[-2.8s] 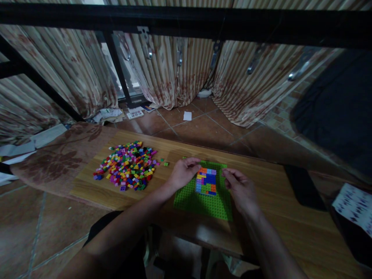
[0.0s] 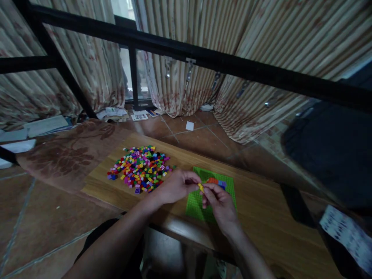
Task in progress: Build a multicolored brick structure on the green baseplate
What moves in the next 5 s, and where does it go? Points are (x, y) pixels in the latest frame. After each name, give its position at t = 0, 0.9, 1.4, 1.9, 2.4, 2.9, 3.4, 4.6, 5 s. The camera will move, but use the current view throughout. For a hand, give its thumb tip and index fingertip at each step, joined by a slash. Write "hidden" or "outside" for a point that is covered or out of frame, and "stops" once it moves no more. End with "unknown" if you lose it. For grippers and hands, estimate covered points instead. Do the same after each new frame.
yellow toy brick: (201, 188) (225, 191) (223, 186) stops
left hand: (201, 189)/(204, 190) (223, 191)/(226, 192) (217, 180)/(220, 176) (218, 183)/(219, 178) (220, 183)/(221, 182) stops
right hand: (204, 188)/(200, 188) (229, 193)/(224, 192) (228, 189)/(222, 187) (228, 189)/(225, 187) (227, 185)/(226, 183) stops

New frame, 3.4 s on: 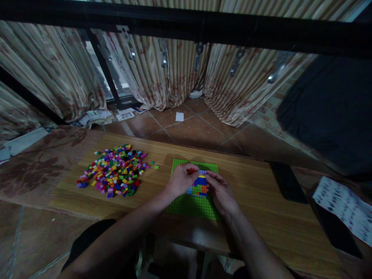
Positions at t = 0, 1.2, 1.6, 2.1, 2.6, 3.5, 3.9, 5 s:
left hand: (198, 172)/(201, 173) (199, 172)/(200, 172) (199, 172)/(201, 173) (198, 172)/(201, 171) (198, 173)/(202, 173) (198, 171)/(202, 173) (198, 172)/(202, 174) (128, 139)/(139, 139)

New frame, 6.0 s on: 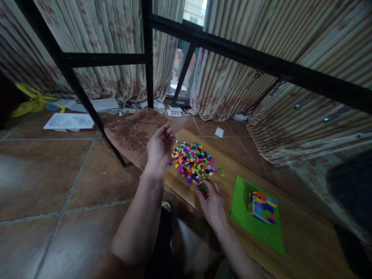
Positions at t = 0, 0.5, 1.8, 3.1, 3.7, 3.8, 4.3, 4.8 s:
blue toy brick: hidden hidden (250, 195) (267, 196) (269, 197) (267, 196) (262, 195) (261, 192)
left hand: (166, 128)/(168, 126) (166, 129)/(167, 127) (246, 194)/(258, 196) (265, 197)/(266, 198) (268, 199)/(268, 200) (266, 197)/(267, 198) (259, 194)/(261, 195) (261, 193)/(260, 192)
right hand: (200, 190)/(202, 181) (202, 178)/(199, 174) (255, 197)/(247, 194) (304, 207)/(293, 205) (299, 207)/(288, 205) (297, 207)/(286, 205) stops

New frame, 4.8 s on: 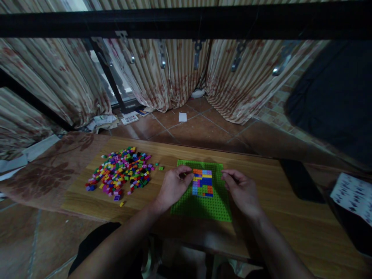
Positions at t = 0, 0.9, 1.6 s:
right hand: (223, 173)/(221, 173) (219, 175)/(216, 175) (203, 182)/(198, 176)

